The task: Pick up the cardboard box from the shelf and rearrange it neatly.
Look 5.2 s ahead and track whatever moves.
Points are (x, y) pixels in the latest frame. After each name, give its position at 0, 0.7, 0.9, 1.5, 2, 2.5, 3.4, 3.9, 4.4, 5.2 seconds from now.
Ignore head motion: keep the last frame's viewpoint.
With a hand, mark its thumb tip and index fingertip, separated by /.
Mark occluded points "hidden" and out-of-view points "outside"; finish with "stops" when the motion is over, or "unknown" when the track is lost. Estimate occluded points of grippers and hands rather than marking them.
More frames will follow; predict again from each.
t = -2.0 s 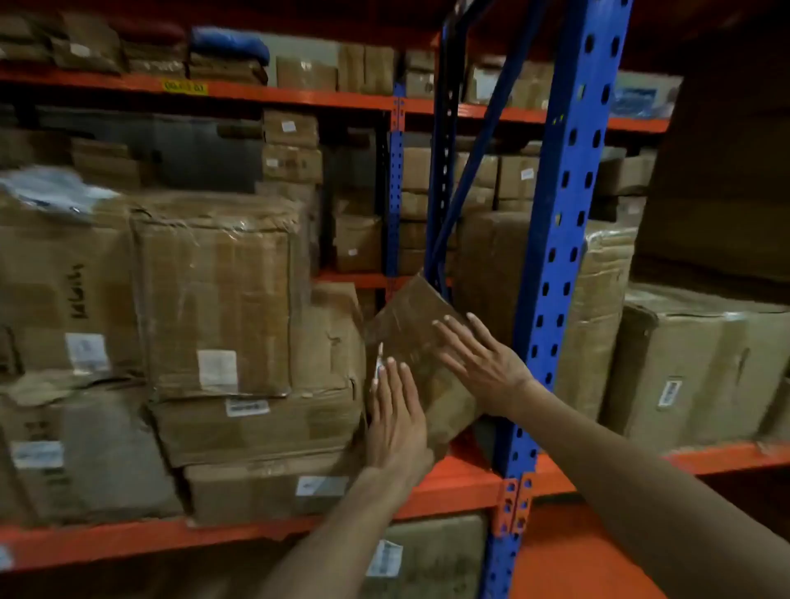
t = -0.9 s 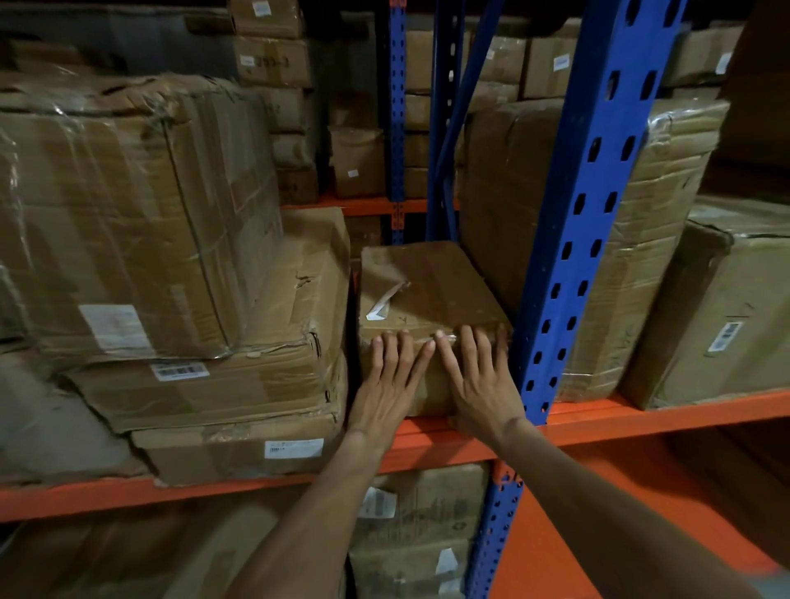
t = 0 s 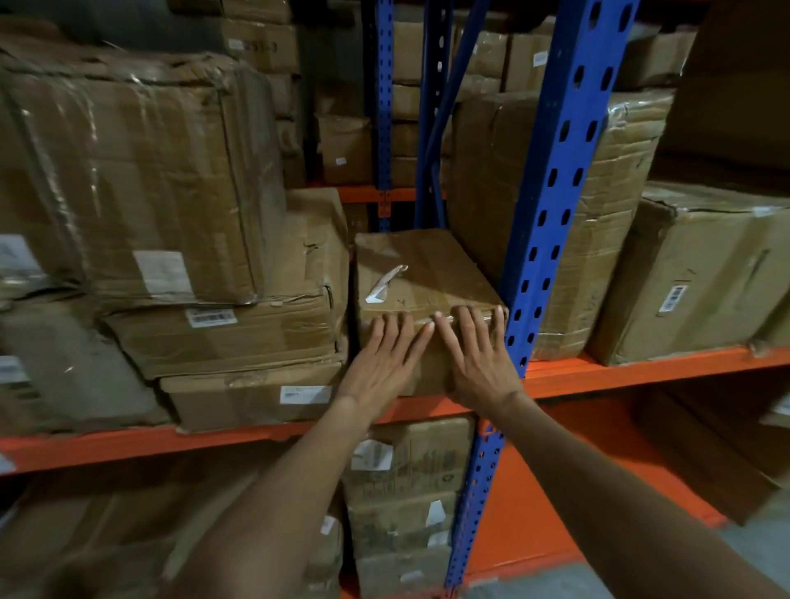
cardboard box with torn label: (425, 303) (419, 359) stops
glossy taped box with white label: (154, 179) (181, 197) (177, 217) (298, 156) (420, 244) (424, 243) (417, 274) stops
cardboard box marked lebih: (25, 198) (25, 198) (25, 198) (25, 198) (25, 198) (25, 198) outside outside (348, 46) (449, 126)
left hand: (409, 371)/(425, 316) (261, 233)/(40, 207) (260, 262)/(44, 210) (335, 262)/(261, 102) (381, 333)/(420, 224) (409, 281)/(403, 190) (113, 256)/outside (155, 267)/outside (343, 181)/outside (398, 217)/(453, 56)
right hand: (447, 392)/(444, 313) (246, 178)/(2, 44) (204, 171)/outside (395, 209)/(272, 48) (454, 334)/(456, 222) (448, 290)/(456, 206) (6, 142)/outside (163, 177)/outside (430, 153)/outside (470, 213)/(486, 39)

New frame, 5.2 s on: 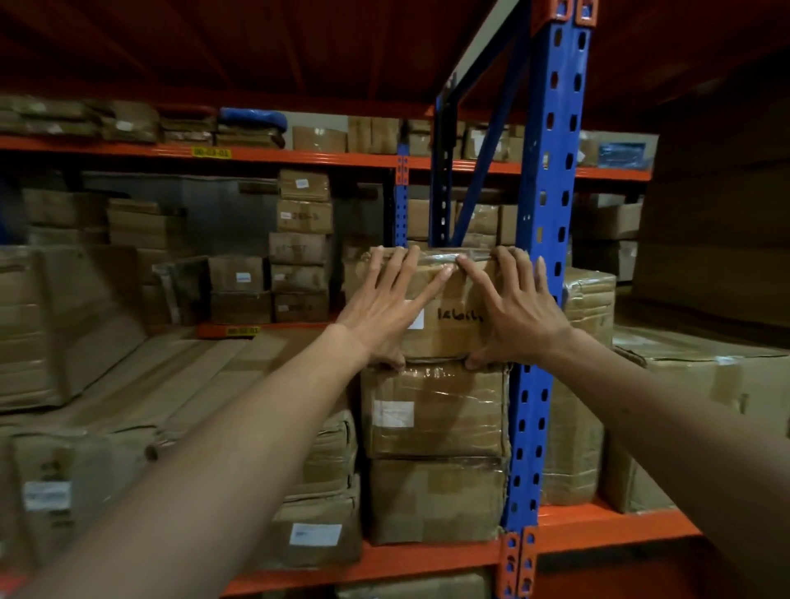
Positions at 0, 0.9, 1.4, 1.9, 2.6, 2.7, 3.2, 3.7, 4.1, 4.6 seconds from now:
cardboard box marked lebih: (442, 306) hidden hidden hidden (423, 303) stops
creased cardboard box: (56, 324) (56, 324) (19, 331) (126, 245) (275, 329) (275, 332) (295, 351) (300, 352) (285, 352) (283, 367)
left hand: (406, 364)/(443, 262) (47, 371)/outside (61, 375)/outside (122, 329)/(33, 218) (241, 418)/(229, 288) (242, 421)/(226, 293) (247, 436)/(263, 316) (240, 431)/(257, 318) (221, 422)/(236, 325) outside
right hand: (463, 363)/(465, 251) (35, 289)/outside unknown

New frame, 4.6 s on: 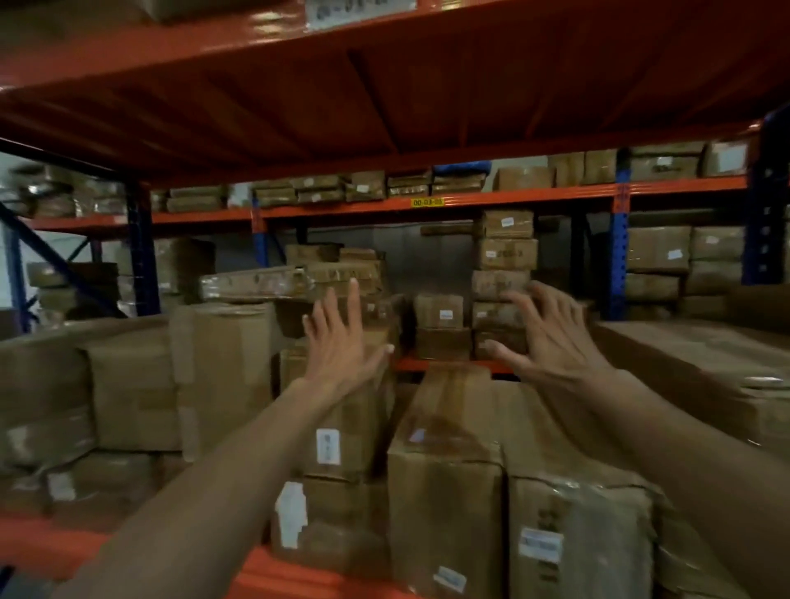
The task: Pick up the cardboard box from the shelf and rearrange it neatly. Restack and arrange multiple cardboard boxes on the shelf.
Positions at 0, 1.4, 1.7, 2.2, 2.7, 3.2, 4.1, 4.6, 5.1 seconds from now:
flat box with handwritten numbers: (290, 283) (334, 276) (421, 271) (737, 316) (772, 340) (734, 339) (784, 331) stops
cardboard box marked 5HR: (339, 414) (339, 414) (339, 414) (339, 414) (339, 414) (339, 414) (339, 414) (339, 414) (343, 393)
left hand: (393, 340)/(347, 277) (317, 248)/(302, 263) (385, 241)/(373, 264) (722, 269)/(684, 298) outside/(736, 323) (778, 310)/(729, 326) (510, 336)/(447, 322) (334, 439)/(259, 422) (373, 443)/(274, 422)
right hand: (488, 344)/(502, 294) (389, 248)/(388, 258) (484, 241)/(482, 249) outside outside outside (658, 312)/(661, 295) (367, 381)/(301, 343) (371, 386)/(280, 397)

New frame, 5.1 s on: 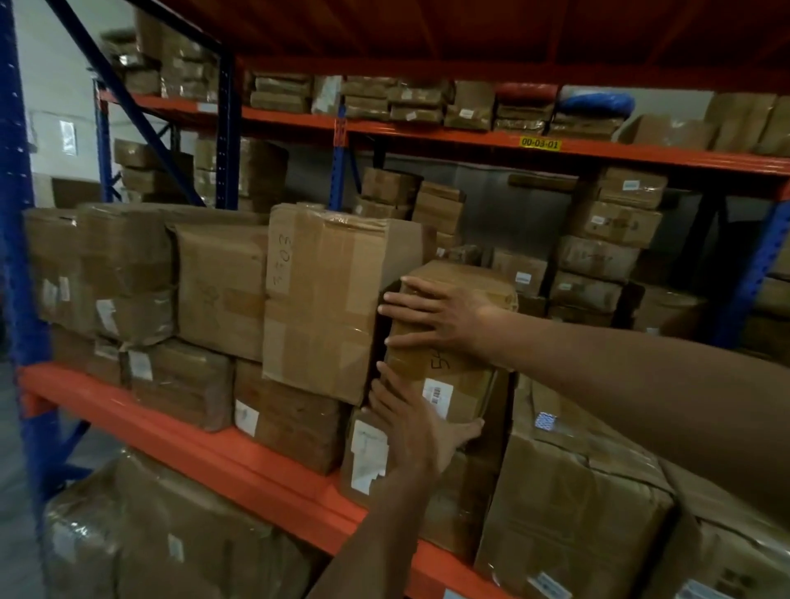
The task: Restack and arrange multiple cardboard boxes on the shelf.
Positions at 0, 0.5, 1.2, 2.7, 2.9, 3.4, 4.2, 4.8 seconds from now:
cardboard box marked 5HR: (447, 346) (498, 318) (755, 428) hidden hidden (769, 412) stops
cardboard box marked 3503: (333, 303) (333, 303) (333, 303) (333, 303) (321, 300) (342, 289) (385, 335) (402, 351)
left hand: (489, 418)/(374, 363) (515, 383)/(462, 270) (749, 555)/outside (334, 334)/(249, 348) (312, 322)/(278, 348) (333, 316)/(289, 332) (360, 345)/(344, 282) (379, 345)/(365, 289)
right hand: (495, 349)/(386, 336) (573, 336)/(483, 253) outside (334, 284)/(320, 203) (304, 276)/(306, 199) (355, 276)/(394, 207) (413, 373)/(511, 360) (469, 363)/(500, 313)

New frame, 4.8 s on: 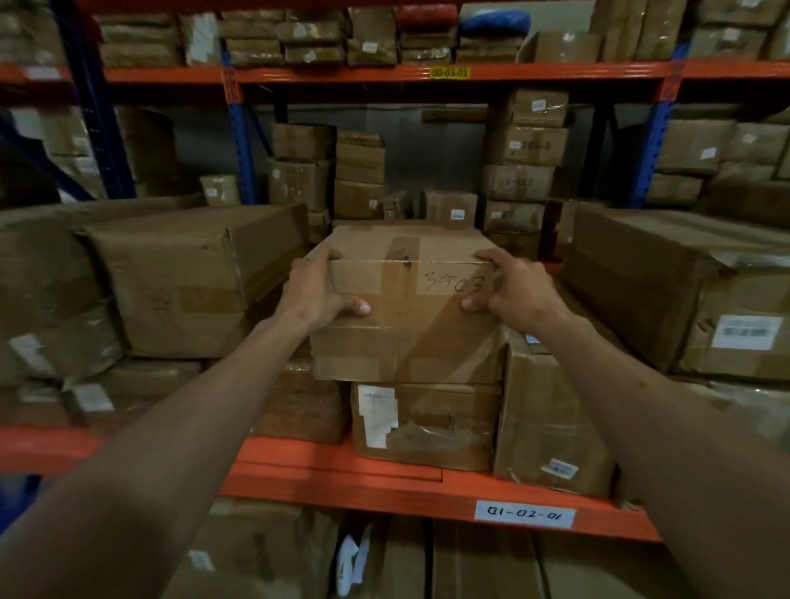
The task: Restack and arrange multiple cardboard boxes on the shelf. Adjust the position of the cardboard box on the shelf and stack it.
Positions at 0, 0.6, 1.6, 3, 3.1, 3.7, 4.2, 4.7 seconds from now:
cardboard box marked 3503: (410, 306) (410, 307) (354, 313) stops
cardboard box marked 1028: (191, 282) (191, 282) (199, 283) (235, 286) (232, 286) (248, 287) (259, 286) (260, 280)
left hand: (372, 308)/(341, 255) (371, 308)/(339, 254) (182, 322)/(119, 293) (186, 276)/(194, 224) (187, 276)/(194, 224) (190, 274)/(204, 226) (211, 275)/(217, 223) (154, 254)/(103, 179)
right hand: (462, 303)/(478, 250) (466, 304)/(478, 253) (219, 316)/(129, 237) (228, 295)/(258, 226) (219, 293)/(260, 221) (238, 291)/(277, 229) (247, 297)/(278, 226) (248, 277)/(274, 237)

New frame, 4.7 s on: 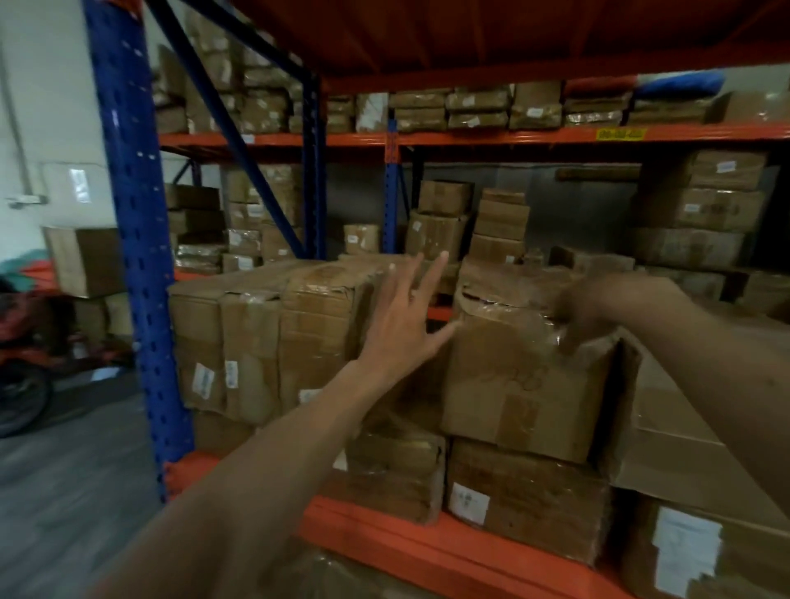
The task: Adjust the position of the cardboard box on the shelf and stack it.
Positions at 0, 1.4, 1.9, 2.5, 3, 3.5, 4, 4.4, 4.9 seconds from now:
worn cardboard box with wrinkled label: (327, 333) (353, 365) (354, 361) (348, 389) stops
slim taped box with small barcode: (253, 352) (253, 352) (253, 352) (261, 351) (236, 346) (240, 231) (348, 315) stops
left hand: (465, 325)/(437, 248) (333, 419)/(362, 339) (332, 409)/(341, 336) (290, 414)/(225, 390) (263, 414)/(198, 368) (252, 325)/(189, 233) (308, 371)/(328, 285) (311, 364)/(298, 258) (315, 368)/(288, 268)
right hand: (551, 359)/(557, 313) (381, 400)/(416, 342) (379, 395)/(401, 364) (283, 337)/(211, 327) (278, 332)/(200, 309) (305, 233)/(211, 156) (379, 386)/(393, 296) (388, 375)/(403, 287) (375, 375)/(400, 291)

